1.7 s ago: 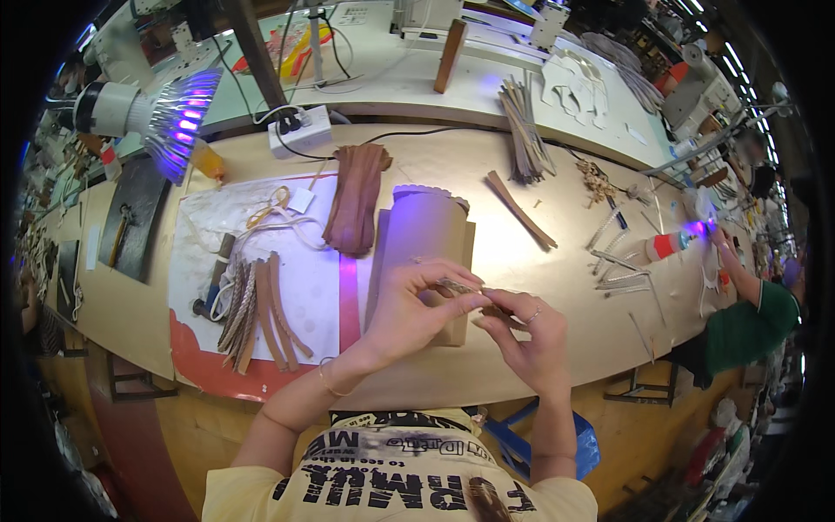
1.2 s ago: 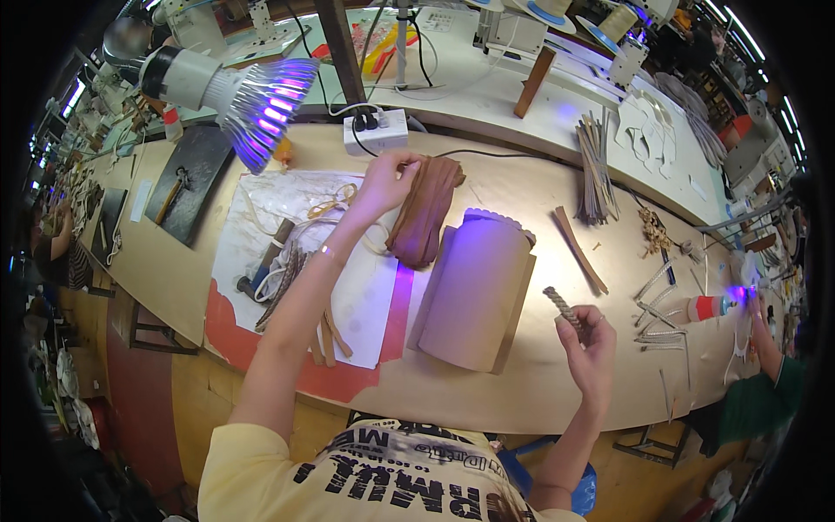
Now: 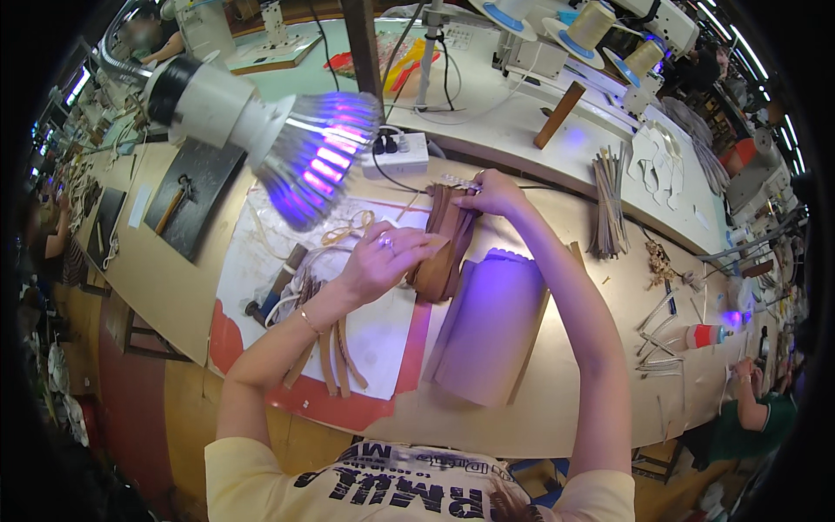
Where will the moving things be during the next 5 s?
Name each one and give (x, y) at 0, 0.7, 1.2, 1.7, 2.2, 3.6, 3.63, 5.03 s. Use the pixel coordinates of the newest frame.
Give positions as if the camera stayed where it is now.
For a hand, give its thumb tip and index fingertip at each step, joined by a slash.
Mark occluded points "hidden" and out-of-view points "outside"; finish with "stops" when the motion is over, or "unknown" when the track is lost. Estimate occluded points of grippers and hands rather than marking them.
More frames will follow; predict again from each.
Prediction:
metallic braided strip: (472, 189) (487, 187) (484, 186) (484, 185) hidden (599, 333) (596, 334) (512, 322)
brown leather strip: (441, 240) (449, 189) (452, 190) (452, 190) (429, 238) (510, 331) (503, 328) (496, 327)
left hand: (416, 252)/(430, 246) (448, 195)/(446, 177) (449, 198)/(450, 189) (448, 199)/(450, 191) (409, 253)/(419, 247) (482, 330)/(465, 292) (482, 330)/(464, 291) (488, 362)/(486, 333)
right hand: (454, 206)/(475, 198) (462, 187)/(466, 197) (458, 192)/(461, 199) (458, 191)/(460, 198) (450, 191)/(459, 192) (595, 299)/(586, 296) (591, 301)/(580, 299) (511, 312)/(520, 327)

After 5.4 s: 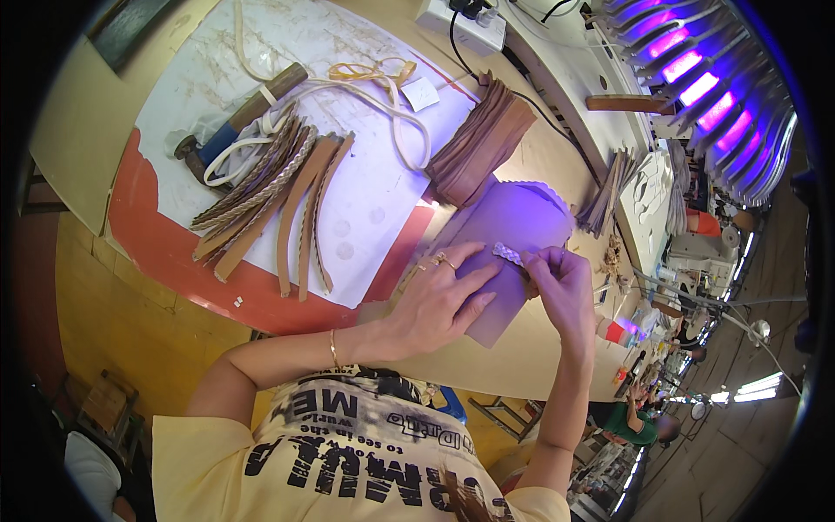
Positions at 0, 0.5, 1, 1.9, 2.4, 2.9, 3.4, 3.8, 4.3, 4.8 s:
left hand: (486, 297)/(492, 266) (487, 297)/(494, 265) (491, 300)/(494, 263) (490, 297)/(494, 247) (490, 296)/(495, 249) (477, 295)/(492, 248) (475, 294)/(489, 247) (474, 296)/(493, 249) (485, 319)/(508, 276) (497, 323)/(509, 275)
right hand: (526, 253)/(523, 270) (528, 256)/(526, 271) (526, 257)/(526, 271) (524, 258)/(523, 271) (521, 256)/(520, 271) (537, 283)/(536, 297) (526, 284)/(523, 292) (525, 284)/(522, 293) (542, 282)/(542, 295) (528, 251)/(539, 259)

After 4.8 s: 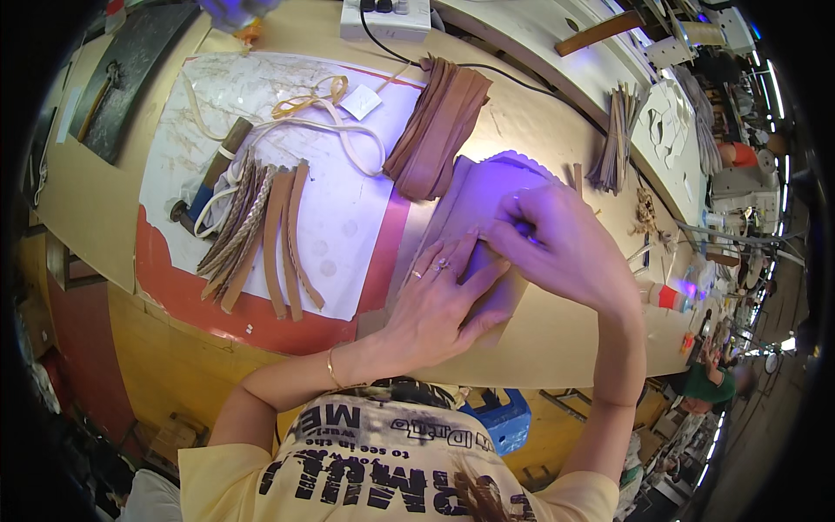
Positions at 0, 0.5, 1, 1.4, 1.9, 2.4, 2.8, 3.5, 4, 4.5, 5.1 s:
metallic braided strip: (502, 247) (517, 252) (517, 255) (516, 255) (513, 255) (504, 253) (520, 265) (517, 265) (504, 261) stops
right hand: (495, 227)/(518, 233) (541, 259)/(551, 276) (539, 260)/(543, 270) (534, 263)/(543, 271) (532, 263)/(539, 272) (520, 263)/(527, 278) (507, 257)/(522, 266) (535, 272)/(532, 282) (515, 266)/(511, 278) stops

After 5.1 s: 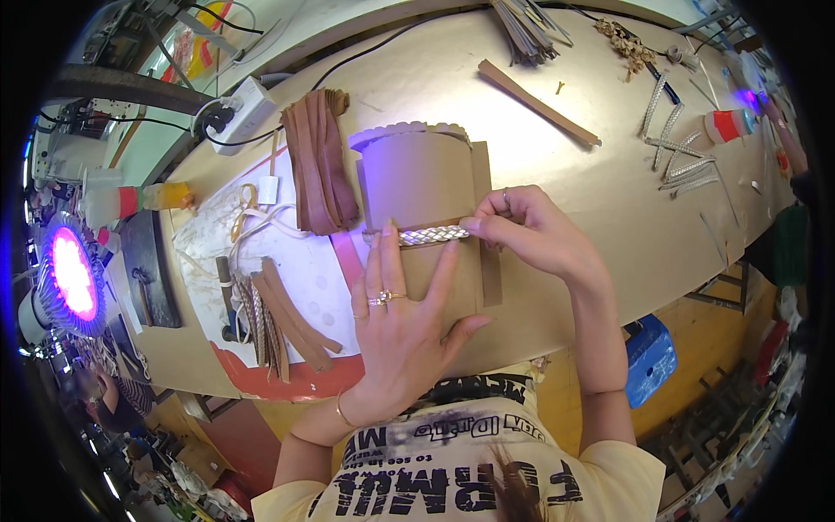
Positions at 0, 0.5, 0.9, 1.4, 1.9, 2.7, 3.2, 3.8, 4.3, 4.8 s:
metallic braided strip: (441, 234) (439, 233) (439, 232) (437, 233) (433, 233) (435, 228) (418, 240) (421, 234) (439, 270) (411, 268)
brown leather strip: (428, 228) (428, 226) (430, 225) (428, 226) (427, 228) (432, 235) (415, 247) (421, 240) (440, 267) (413, 267)
left hand: (477, 316)/(450, 247) (488, 309)/(454, 237) (491, 312)/(452, 242) (492, 314)/(453, 242) (492, 315)/(451, 244) (482, 311)/(442, 240) (407, 318)/(372, 243) (381, 276)/(375, 215) (402, 246)/(379, 202) (363, 256)/(361, 222)
right hand: (464, 228)/(476, 237) (473, 232)/(492, 232) (473, 225)/(483, 230) (467, 225)/(473, 234) (462, 223)/(469, 237) (491, 203)/(492, 210) (409, 329)/(448, 229) (443, 291)/(477, 215) (446, 268)/(436, 213) (429, 312)/(436, 244)

